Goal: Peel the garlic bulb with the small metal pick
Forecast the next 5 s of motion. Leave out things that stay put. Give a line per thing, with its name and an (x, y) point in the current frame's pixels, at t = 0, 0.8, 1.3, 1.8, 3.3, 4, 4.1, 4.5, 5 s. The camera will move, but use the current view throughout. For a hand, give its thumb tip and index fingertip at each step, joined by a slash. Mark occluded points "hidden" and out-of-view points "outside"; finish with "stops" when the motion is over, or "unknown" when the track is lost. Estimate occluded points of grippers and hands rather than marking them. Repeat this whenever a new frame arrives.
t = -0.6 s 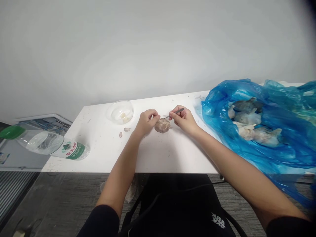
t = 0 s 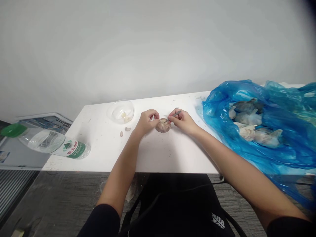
small metal pick: (171, 118) (169, 120) (170, 119) (170, 119) (170, 119) (172, 122) (172, 123) (179, 118) (178, 116)
right hand: (166, 117)/(170, 118) (165, 121)/(166, 123) (165, 120)/(166, 123) (165, 120)/(167, 122) (166, 121)/(165, 121) (168, 126)/(168, 126) (168, 127)/(168, 126) (174, 120)/(175, 120) (173, 118)/(177, 117)

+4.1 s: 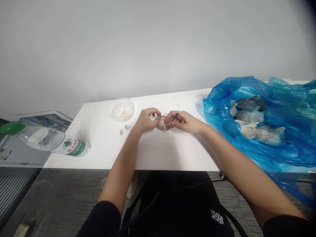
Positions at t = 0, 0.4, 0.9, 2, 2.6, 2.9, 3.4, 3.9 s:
small metal pick: (172, 120) (179, 116) (178, 114) (173, 118) (172, 118) (172, 119) (173, 118) (170, 123)
right hand: (168, 125)/(168, 124) (174, 118)/(175, 117) (173, 115)/(177, 115) (166, 123)/(170, 123) (166, 122)/(170, 122) (166, 122)/(168, 122) (167, 120)/(170, 121) (165, 125)/(168, 126)

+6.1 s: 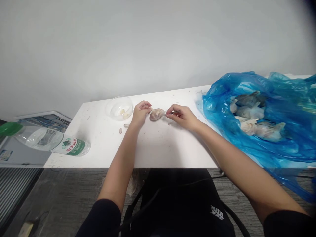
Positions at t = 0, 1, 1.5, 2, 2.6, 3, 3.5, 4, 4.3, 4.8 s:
small metal pick: (171, 115) (169, 118) (165, 122) (164, 123) (169, 117) (169, 112) stops
right hand: (166, 115)/(167, 116) (164, 119)/(167, 120) (162, 122)/(165, 126) (162, 123)/(167, 127) (166, 118)/(169, 120) (163, 111)/(170, 114) (162, 113)/(168, 114) (162, 112)/(171, 110) (164, 112)/(172, 111) (168, 112)/(171, 112)

